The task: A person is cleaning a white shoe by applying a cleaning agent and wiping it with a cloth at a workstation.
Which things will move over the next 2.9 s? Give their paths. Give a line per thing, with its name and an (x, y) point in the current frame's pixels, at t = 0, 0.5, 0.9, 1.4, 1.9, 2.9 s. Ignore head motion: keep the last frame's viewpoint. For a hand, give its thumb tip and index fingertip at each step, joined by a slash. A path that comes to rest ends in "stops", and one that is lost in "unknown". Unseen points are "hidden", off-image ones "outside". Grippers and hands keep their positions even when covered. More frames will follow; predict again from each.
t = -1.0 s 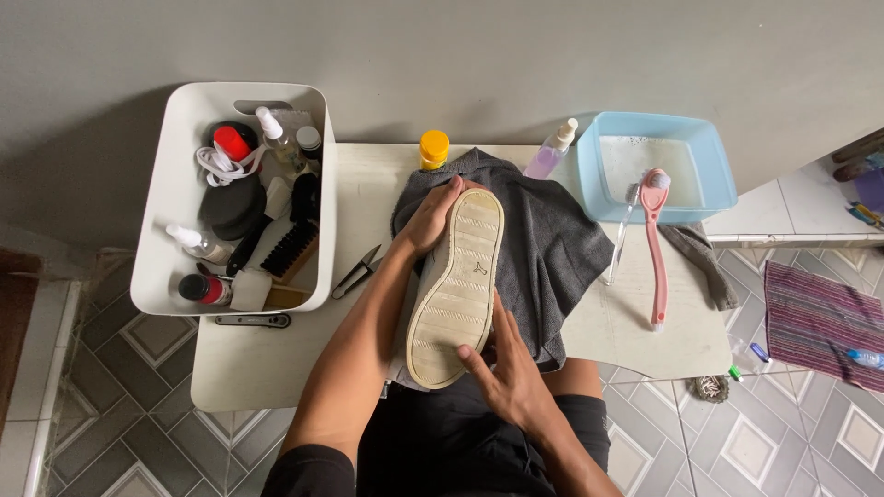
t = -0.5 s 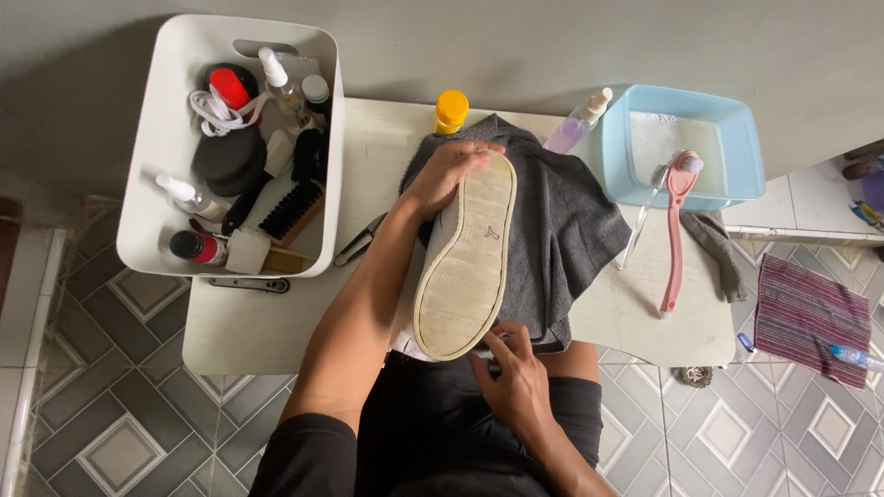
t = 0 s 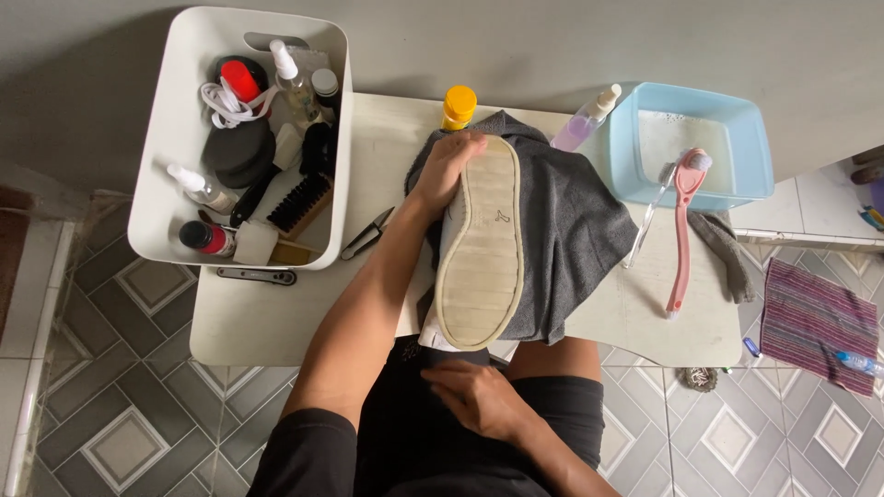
white shoe with beige sole: (478, 246) (484, 258) (474, 269) stops
left hand: (485, 140)/(458, 158) (492, 147)/(485, 170) (496, 158)/(506, 180) (483, 144)/(507, 184) stops
right hand: (436, 389)/(423, 373) (547, 335)/(538, 323) (531, 321)/(522, 309) (521, 321)/(513, 309) (635, 275)/(650, 248) (605, 280)/(606, 259)

